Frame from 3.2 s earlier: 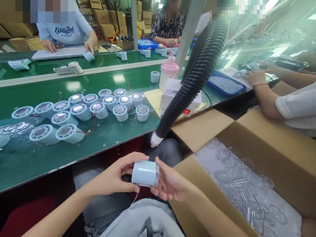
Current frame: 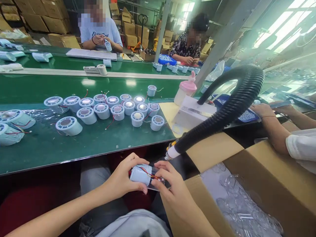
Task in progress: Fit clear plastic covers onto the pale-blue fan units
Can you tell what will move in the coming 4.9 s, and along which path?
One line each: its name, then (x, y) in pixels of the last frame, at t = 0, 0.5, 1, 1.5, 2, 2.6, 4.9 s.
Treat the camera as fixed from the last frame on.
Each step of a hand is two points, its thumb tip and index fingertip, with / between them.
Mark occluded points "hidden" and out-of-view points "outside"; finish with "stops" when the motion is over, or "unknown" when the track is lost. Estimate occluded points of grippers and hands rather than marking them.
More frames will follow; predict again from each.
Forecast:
pale-blue fan unit: (141, 174) (147, 180) (147, 187) (147, 189) (148, 192) (159, 172) hidden
clear plastic cover: (156, 179) (156, 183) (157, 190) (158, 191) (158, 195) (163, 178) hidden
left hand: (150, 194)/(149, 167) (150, 198)/(153, 167) (145, 210)/(153, 170) (142, 213)/(152, 172) (141, 214)/(153, 175) (153, 182)/(158, 153) unknown
right hand: (153, 181)/(153, 187) (156, 192)/(154, 177) (157, 204)/(156, 179) (160, 194)/(157, 179) (161, 179)/(158, 185) (166, 163)/(155, 173) unknown

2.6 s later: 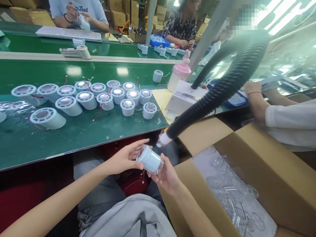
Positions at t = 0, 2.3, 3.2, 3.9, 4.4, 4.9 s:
pale-blue fan unit: hidden hidden hidden (142, 175) (144, 179) (143, 184)
clear plastic cover: hidden hidden hidden (157, 178) (154, 180) (155, 184)

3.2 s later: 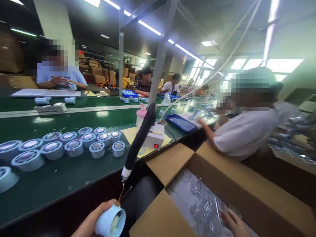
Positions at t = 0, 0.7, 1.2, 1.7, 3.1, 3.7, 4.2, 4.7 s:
pale-blue fan unit: hidden (100, 225) (100, 226) (97, 233) outside (121, 197) (119, 194) (106, 216)
clear plastic cover: hidden (110, 222) (105, 222) (104, 227) (105, 235) (123, 200) (124, 191) (109, 211)
right hand: (217, 205)/(218, 216) (114, 233)/(115, 235) (117, 225)/(117, 223) outside/(114, 216) (123, 211)/outside (130, 190)/(123, 212) (128, 187)/(120, 209) outside/(117, 209)

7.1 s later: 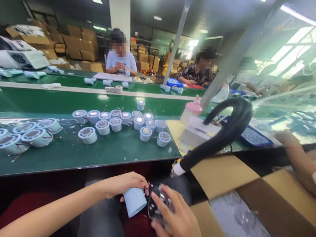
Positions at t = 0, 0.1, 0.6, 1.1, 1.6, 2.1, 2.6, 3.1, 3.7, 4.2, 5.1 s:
pale-blue fan unit: (134, 201) (137, 211) (148, 198) (155, 202) (155, 206) (156, 209) (156, 210) (158, 203) (166, 179) (157, 186) (160, 195)
clear plastic cover: (160, 205) (160, 198) (165, 203) (164, 205) (166, 210) (167, 212) (166, 213) (167, 209) (173, 187) (177, 195) (177, 204)
left hand: (144, 185)/(146, 195) (148, 199)/(151, 207) (154, 201)/(157, 188) (154, 219)/(159, 188) (152, 229)/(159, 187) (150, 232)/(160, 190) (148, 234)/(160, 191) (153, 221)/(161, 181) (166, 184)/(171, 164) (153, 196)/(162, 179) (151, 204)/(167, 221)
right hand: (157, 220)/(152, 197) (158, 208)/(150, 186) (159, 203)/(160, 210) (165, 202)/(165, 201) (164, 228)/(164, 199) (166, 223)/(165, 198) (169, 206)/(165, 198) (171, 191)/(163, 201) (177, 176)/(165, 182) (185, 181)/(173, 191) (184, 187)/(173, 197)

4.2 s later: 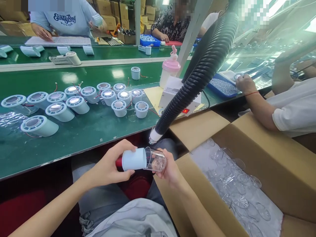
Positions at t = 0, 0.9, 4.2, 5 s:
pale-blue fan unit: (134, 159) (138, 166) hidden hidden
clear plastic cover: (156, 160) (156, 167) hidden hidden
pale-blue fan unit: (39, 126) (39, 126) (97, 186) (119, 185)
clear plastic cover: hidden hidden (134, 181) (138, 174)
left hand: (131, 169)/(138, 151) (129, 177)/(146, 185) (90, 169)/(104, 174) (121, 180)/(128, 178)
right hand: (162, 146)/(153, 157) (161, 151)/(153, 162) (135, 193)/(124, 177) (134, 181)/(130, 175)

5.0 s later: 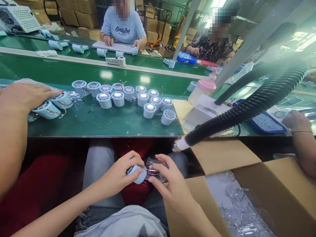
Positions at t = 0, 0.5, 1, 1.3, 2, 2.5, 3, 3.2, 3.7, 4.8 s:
pale-blue fan unit: (137, 174) (141, 171) (147, 180) (146, 179) (145, 185) (145, 185) (144, 186) (147, 181) (172, 154) (156, 175)
clear plastic cover: (156, 171) (156, 175) (156, 181) (156, 180) (156, 186) (156, 188) (156, 188) (158, 185) (176, 162) (178, 181)
left hand: (141, 170)/(146, 171) (143, 172)/(146, 162) (147, 197)/(153, 167) (144, 188)/(149, 163) (141, 208)/(150, 167) (139, 207)/(150, 168) (138, 208)/(150, 169) (141, 202)/(150, 161) (170, 156)/(175, 136) (145, 184)/(172, 177)
right hand: (151, 176)/(148, 169) (146, 180)/(149, 180) (158, 171)/(165, 183) (155, 194)/(152, 176) (154, 198)/(153, 172) (158, 181)/(154, 174) (157, 169)/(152, 179) (160, 167)/(153, 175) (183, 155)/(172, 154) (189, 168)/(175, 170)

